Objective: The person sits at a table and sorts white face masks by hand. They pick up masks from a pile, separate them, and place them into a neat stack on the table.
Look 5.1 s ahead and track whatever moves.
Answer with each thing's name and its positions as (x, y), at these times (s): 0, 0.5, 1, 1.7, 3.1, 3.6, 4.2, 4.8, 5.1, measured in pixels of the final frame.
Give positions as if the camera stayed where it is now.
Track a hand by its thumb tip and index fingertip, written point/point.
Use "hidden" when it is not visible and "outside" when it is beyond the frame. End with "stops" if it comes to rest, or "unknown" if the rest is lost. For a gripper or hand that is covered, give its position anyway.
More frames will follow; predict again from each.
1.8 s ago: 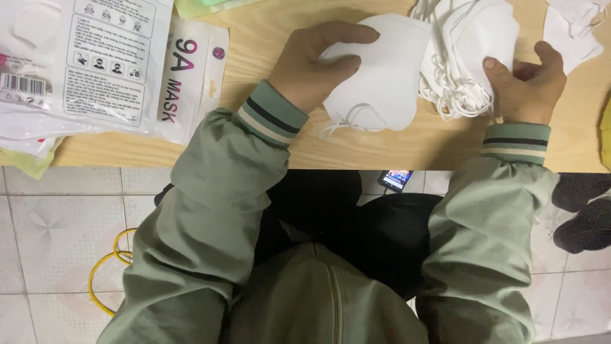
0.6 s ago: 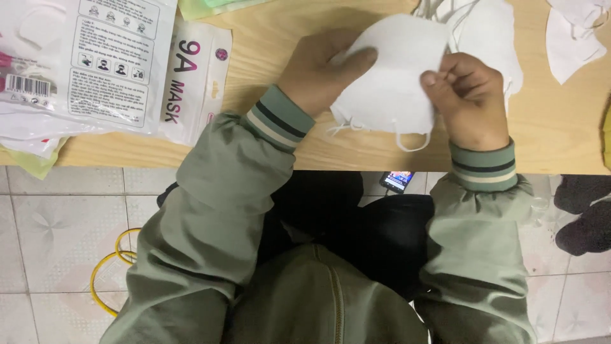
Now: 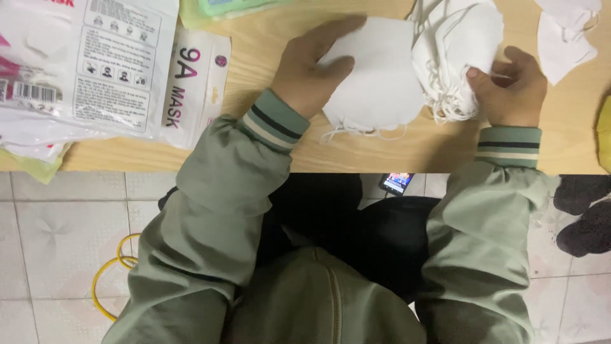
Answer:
stack of white masks: (372, 80) (362, 85) (361, 86) (358, 88) (360, 92) (360, 92) (350, 103) (352, 97) (352, 95)
white face mask: (374, 73) (364, 77) (363, 79) (360, 81) hidden hidden hidden hidden hidden
white face mask: (472, 46) (471, 44) (472, 43) (488, 48) (359, 82) (362, 83) hidden hidden hidden
white face mask: hidden hidden hidden hidden (474, 50) (475, 53) (371, 67) (354, 77) (354, 71)
white face mask: hidden hidden hidden hidden hidden hidden (495, 61) (476, 54) (480, 57)
left hand: (345, 61)/(361, 19) (339, 60)/(353, 41) (339, 62)/(355, 45) (338, 59)/(353, 46) (336, 65)/(352, 50) (339, 65)/(353, 51) (349, 16)/(343, 53) (330, 59)/(338, 41) (329, 50)/(338, 43)
right hand: (472, 69)/(506, 50) (480, 63)/(505, 57) (480, 65)/(486, 65) (527, 48)/(524, 52) (459, 92)/(477, 74) (482, 89)/(483, 76) (387, 100)/(382, 83) (473, 96)/(478, 69) (514, 74)/(496, 91)

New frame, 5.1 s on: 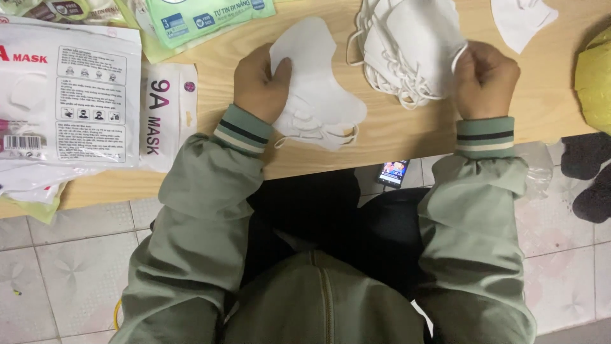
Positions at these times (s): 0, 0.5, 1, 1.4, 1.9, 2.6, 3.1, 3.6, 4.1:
stack of white masks: (316, 97) (318, 115) (320, 97) (320, 98) (322, 96) (324, 101) (320, 99) (321, 104) (323, 104)
white face mask: (428, 40) (327, 65) (321, 79) (318, 83) (324, 87) hidden hidden hidden hidden
white face mask: hidden (431, 40) (431, 40) (429, 32) (401, 37) (323, 74) (321, 82) (321, 93) hidden
white face mask: hidden hidden hidden hidden hidden (422, 34) (420, 37) (377, 65) (335, 72)
left hand: (284, 59)/(293, 51) (298, 41)/(295, 85) (299, 59)/(293, 48) (293, 68)/(277, 27) (307, 56)/(311, 51) (296, 69)/(297, 34) (299, 71)/(304, 48) (311, 49)/(324, 67) (302, 60)/(298, 54)
right hand: (468, 51)/(455, 70) (355, 92)/(346, 71) (355, 86)/(355, 72) (425, 69)/(426, 56) (414, 65)/(411, 55) (428, 72)/(432, 51) (443, 61)/(438, 60) (398, 72)/(385, 63) (354, 95)/(353, 91)

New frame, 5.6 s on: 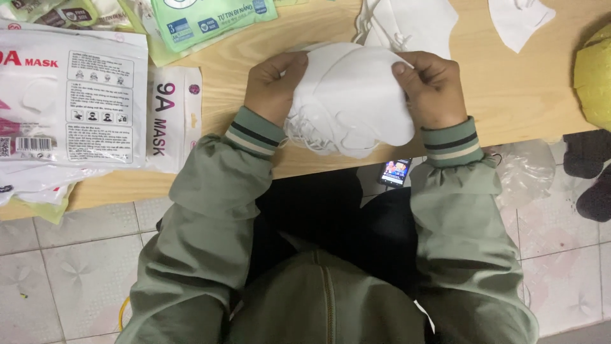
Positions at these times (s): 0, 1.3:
white face mask: (368, 96) (408, 74)
left hand: (303, 58)/(313, 53) (293, 49)/(292, 49)
right hand: (397, 64)/(391, 58) (420, 53)/(420, 52)

